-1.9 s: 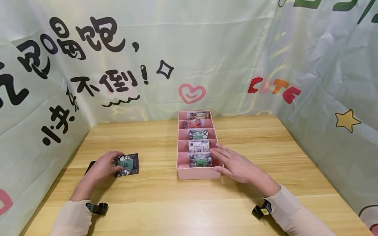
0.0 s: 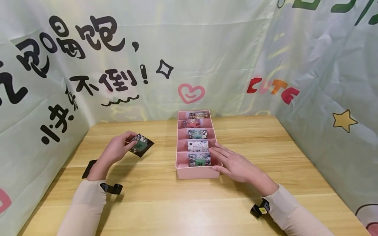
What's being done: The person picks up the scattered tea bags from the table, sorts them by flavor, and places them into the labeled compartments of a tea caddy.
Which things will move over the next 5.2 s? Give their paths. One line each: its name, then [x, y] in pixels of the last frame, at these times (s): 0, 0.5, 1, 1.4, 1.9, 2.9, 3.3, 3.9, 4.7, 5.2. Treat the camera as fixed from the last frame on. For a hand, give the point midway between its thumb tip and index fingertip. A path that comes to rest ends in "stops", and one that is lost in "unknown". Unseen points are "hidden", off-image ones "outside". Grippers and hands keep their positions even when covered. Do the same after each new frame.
green and black tea bag: [141, 145] [149, 136] [157, 132] [163, 129] [173, 125] [191, 126] [195, 130] [196, 133] stops
left hand: [140, 139] [148, 130] [159, 123] [165, 120] [176, 116] [197, 118] [202, 122] [203, 125] [199, 124] [185, 125]

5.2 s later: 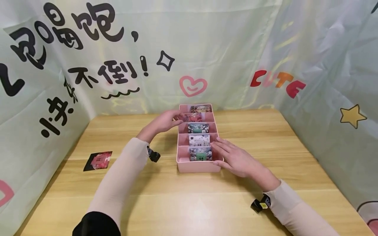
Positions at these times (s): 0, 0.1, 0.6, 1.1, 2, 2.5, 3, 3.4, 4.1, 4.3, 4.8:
left hand: [186, 120] [183, 120] [166, 126] [153, 133] [132, 141] [120, 147] [112, 152] [108, 156] [100, 159] [102, 159] [103, 157]

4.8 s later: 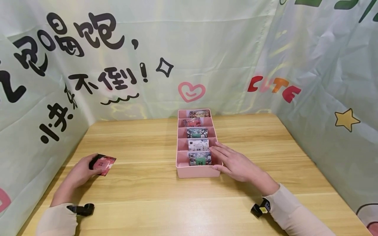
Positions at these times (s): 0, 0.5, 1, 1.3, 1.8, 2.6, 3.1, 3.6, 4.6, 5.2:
red and black tea bag: [103, 165] [110, 160] [118, 150] [123, 148] [125, 147] [130, 148] [133, 149] [139, 135] [164, 116] [178, 110]
left hand: [102, 163] [110, 157] [119, 146] [124, 145] [126, 148] [132, 151] [134, 156] [136, 141] [163, 116] [177, 109]

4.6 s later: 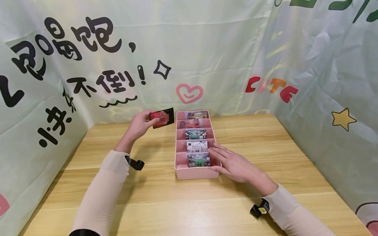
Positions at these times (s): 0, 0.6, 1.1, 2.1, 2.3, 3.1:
red and black tea bag: [161, 118] [175, 112] [185, 115] [192, 120] [193, 121] hidden
left hand: [161, 118] [175, 111] [186, 110] [198, 116] [199, 117] unknown

